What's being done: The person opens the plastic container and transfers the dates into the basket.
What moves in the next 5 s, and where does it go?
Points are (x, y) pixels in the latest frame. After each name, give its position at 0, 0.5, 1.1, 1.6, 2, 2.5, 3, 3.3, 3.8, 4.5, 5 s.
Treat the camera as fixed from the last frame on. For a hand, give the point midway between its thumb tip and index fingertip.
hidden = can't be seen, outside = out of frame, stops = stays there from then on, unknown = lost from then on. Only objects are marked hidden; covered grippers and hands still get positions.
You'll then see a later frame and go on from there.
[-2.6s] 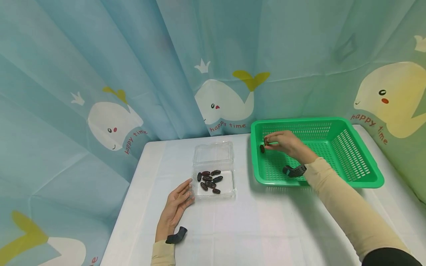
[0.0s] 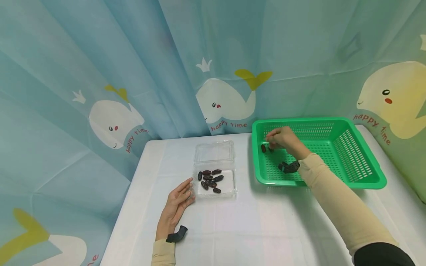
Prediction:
dark oblong date: (218, 178) (218, 178) (218, 178) (218, 178) (218, 178) (218, 178) (218, 178) (218, 178) (216, 179) (215, 176) (217, 166)
right hand: (266, 138) (250, 135) (232, 154) (222, 168) (215, 176) (214, 181) (216, 181) (216, 180) (216, 180) (214, 177) (217, 165)

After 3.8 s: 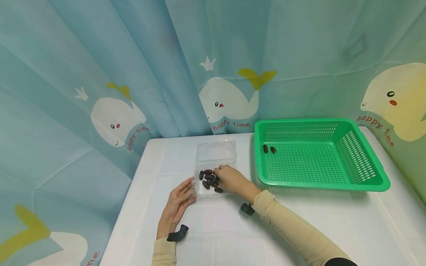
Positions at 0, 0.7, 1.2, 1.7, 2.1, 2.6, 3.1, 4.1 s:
dark oblong date: (218, 178) (217, 175) (219, 166) (230, 155) (240, 147) (255, 140) (271, 138) (282, 146)
right hand: (218, 179) (216, 176) (219, 165) (230, 152) (242, 146) (258, 140) (272, 137) (282, 144)

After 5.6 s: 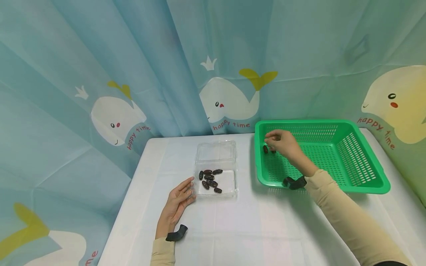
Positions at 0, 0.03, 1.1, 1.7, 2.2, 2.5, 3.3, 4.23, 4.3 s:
right hand: (265, 140) (264, 140) (218, 172) (212, 180) (210, 182) (211, 182) (210, 184) (211, 181) (212, 181)

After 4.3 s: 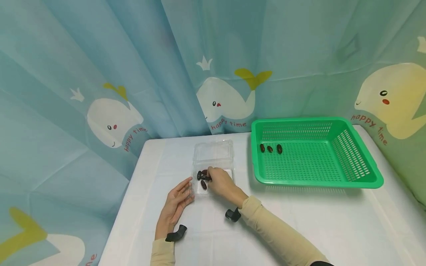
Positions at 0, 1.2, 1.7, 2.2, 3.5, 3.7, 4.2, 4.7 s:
large wrinkled dark date: (206, 177) (225, 158) (252, 146) (272, 138) (288, 148) stops
right hand: (210, 180) (226, 157) (252, 142) (272, 135) (287, 145) (289, 145) (289, 146) (274, 137)

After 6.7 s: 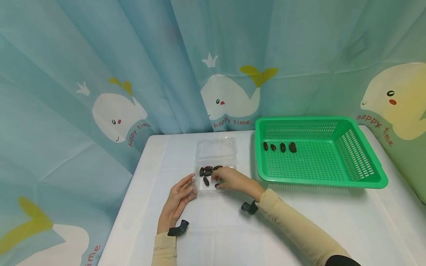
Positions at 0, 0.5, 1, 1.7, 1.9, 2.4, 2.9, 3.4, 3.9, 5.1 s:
short reddish-brown date: (218, 185) (217, 181) (217, 181) (219, 178) (221, 173) (232, 160) (250, 150) (266, 146) (269, 152) (266, 156)
right hand: (214, 185) (212, 188) (214, 189) (214, 178) (216, 173) (230, 159) (250, 148) (267, 142) (269, 149) (265, 153)

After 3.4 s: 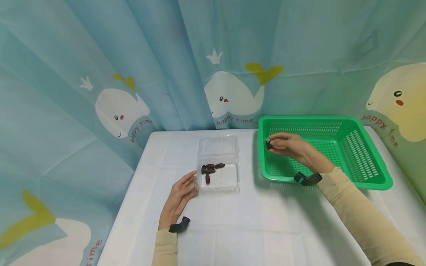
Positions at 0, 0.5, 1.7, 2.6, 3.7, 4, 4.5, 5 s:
short reddish-brown date: (269, 145) (272, 151) (269, 155) stops
right hand: (270, 141) (271, 148) (267, 152) (267, 139) (219, 163) (213, 166) (211, 171) (210, 172)

